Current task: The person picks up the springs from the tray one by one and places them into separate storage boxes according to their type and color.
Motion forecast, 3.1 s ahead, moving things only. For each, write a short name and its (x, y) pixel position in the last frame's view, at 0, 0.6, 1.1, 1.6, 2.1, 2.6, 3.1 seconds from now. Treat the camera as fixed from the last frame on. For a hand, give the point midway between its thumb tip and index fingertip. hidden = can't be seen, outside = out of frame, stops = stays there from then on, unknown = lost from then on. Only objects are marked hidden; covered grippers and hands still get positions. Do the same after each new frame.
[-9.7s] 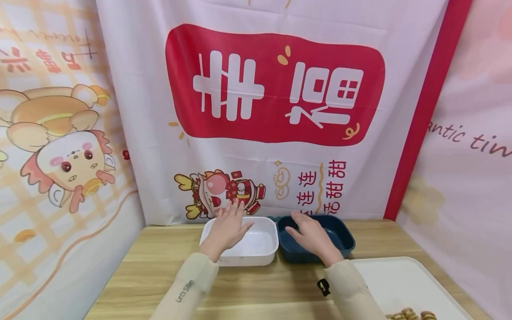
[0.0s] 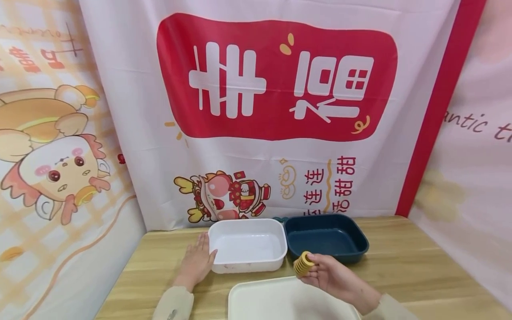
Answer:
yellow coil spring: (303, 264) (305, 242) (304, 221) (304, 235) (298, 246) stops
right hand: (300, 256) (302, 234) (301, 216) (295, 236) (293, 246) (293, 247) (293, 242)

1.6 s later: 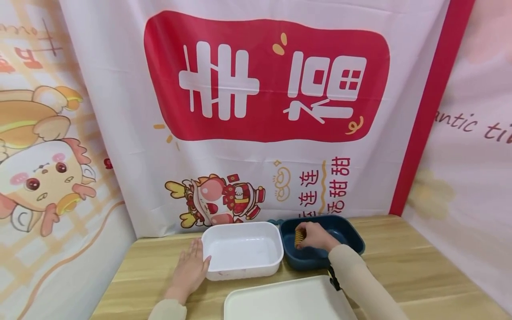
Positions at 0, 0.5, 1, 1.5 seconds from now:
yellow coil spring: (300, 237) (294, 249) stops
right hand: (291, 239) (289, 249) (289, 250) (289, 246)

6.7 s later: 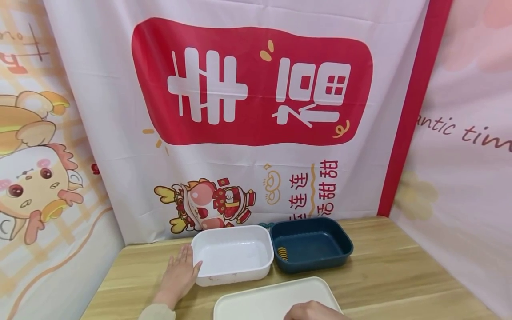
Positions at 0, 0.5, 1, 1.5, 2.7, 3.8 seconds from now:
yellow coil spring: hidden (290, 316) (293, 309) (293, 295) (299, 248) (298, 248)

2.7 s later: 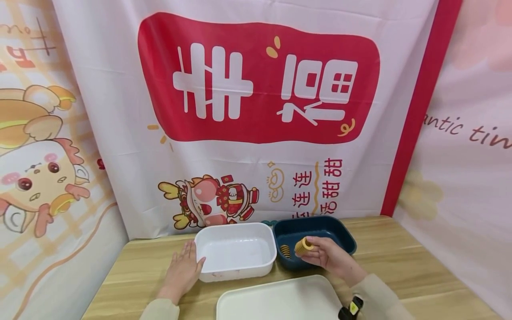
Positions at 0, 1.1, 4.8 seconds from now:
yellow coil spring: (303, 246) (302, 246) (294, 254)

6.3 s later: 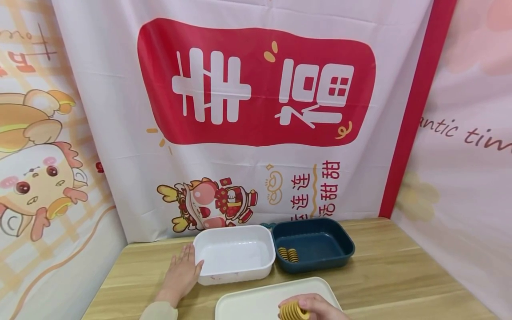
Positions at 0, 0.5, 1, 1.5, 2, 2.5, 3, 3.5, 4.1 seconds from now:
yellow coil spring: (294, 312) (294, 301) (299, 262) (300, 242) (303, 239) (301, 244) (300, 252) stops
right hand: (283, 301) (285, 287) (293, 251) (295, 234) (296, 232) (292, 245) (294, 254) (294, 255) (293, 250)

